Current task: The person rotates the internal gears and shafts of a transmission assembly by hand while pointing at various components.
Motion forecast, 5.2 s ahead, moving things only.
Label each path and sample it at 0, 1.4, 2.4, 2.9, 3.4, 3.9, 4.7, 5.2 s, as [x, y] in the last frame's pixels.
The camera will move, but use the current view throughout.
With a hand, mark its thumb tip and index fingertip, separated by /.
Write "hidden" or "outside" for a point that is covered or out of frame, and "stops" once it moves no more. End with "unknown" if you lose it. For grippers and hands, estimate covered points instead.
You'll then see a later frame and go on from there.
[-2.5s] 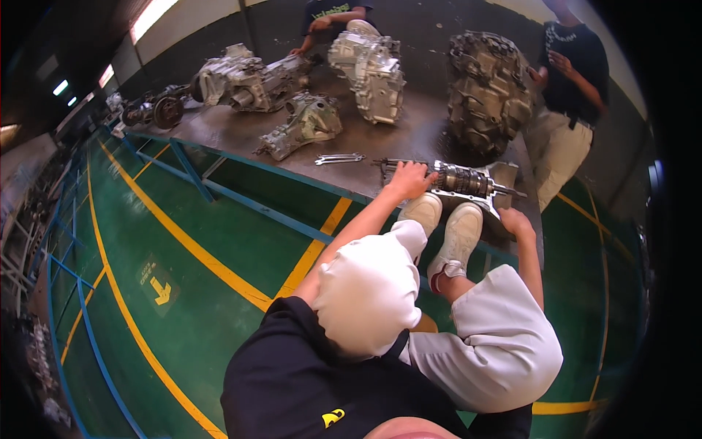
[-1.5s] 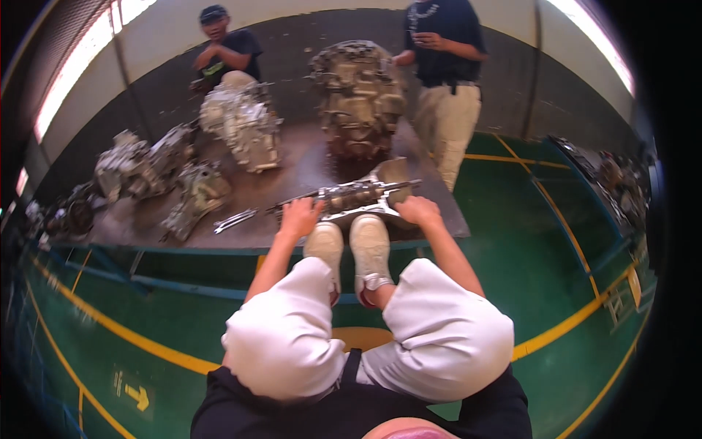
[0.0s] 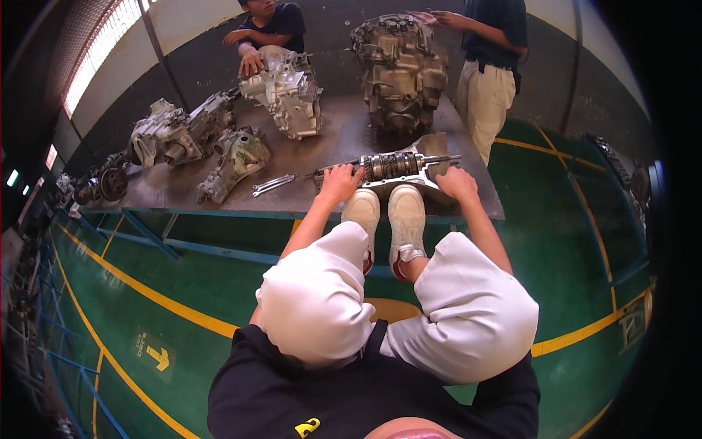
left hand: [356, 173]/[344, 173] [361, 169]/[350, 169] [359, 171]/[348, 173] [340, 170]/[337, 169] [345, 163]/[337, 166] [355, 169]/[345, 172] [351, 170]/[340, 173] [359, 167]/[347, 172]
right hand: [433, 177]/[442, 178] [437, 176]/[447, 180] [433, 179]/[442, 182] [421, 182]/[421, 182] [427, 182]/[427, 180] [430, 181]/[436, 184] [429, 179]/[439, 181] [435, 178]/[444, 180]

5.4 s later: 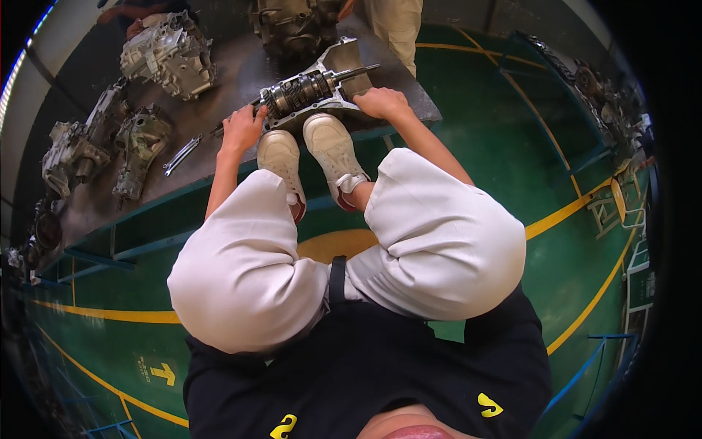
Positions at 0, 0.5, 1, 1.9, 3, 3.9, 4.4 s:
right hand: [355, 99]/[366, 98] [360, 89]/[372, 88] [356, 85]/[368, 84] [354, 93]/[363, 94] [350, 96]/[352, 96] [348, 91]/[359, 89] [361, 90]/[375, 88]

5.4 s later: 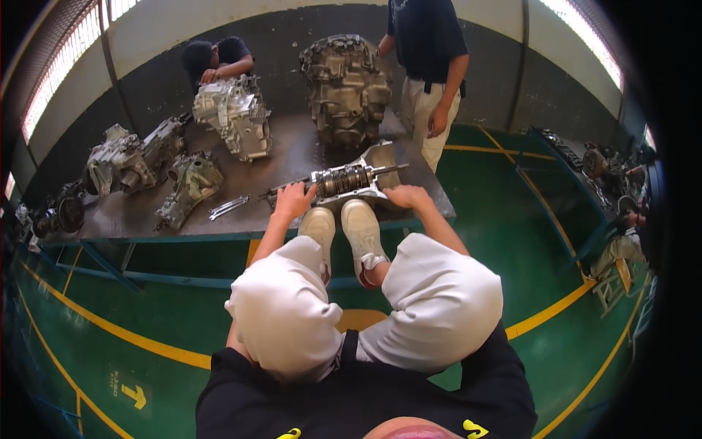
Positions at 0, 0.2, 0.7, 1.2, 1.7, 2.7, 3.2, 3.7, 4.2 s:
left hand: [314, 186]/[301, 187] [314, 187]/[302, 189] [299, 182]/[292, 184] stops

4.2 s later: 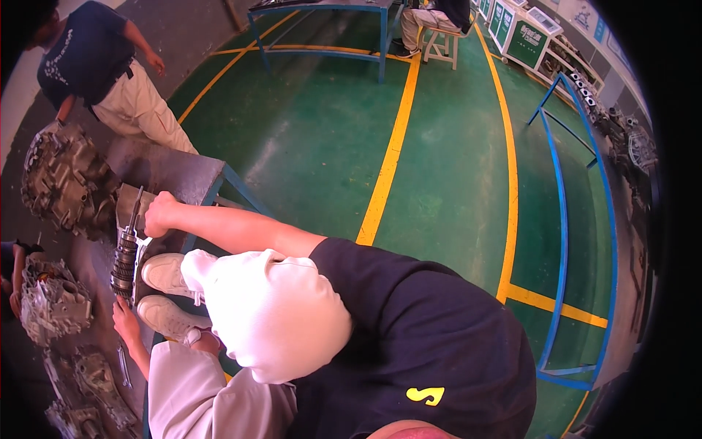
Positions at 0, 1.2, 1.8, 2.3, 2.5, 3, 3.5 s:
left hand: [119, 297]/[121, 301] [120, 300]/[122, 304] [122, 299]/[123, 303] [123, 294]/[125, 302] [121, 295]/[123, 303] [128, 287]/[128, 293] [129, 285]/[129, 293]
right hand: [150, 229]/[154, 222] [150, 231]/[154, 224] [151, 231]/[158, 223] [152, 225]/[160, 212] [147, 223]/[155, 206] [157, 216]/[166, 201] [157, 215]/[168, 202]

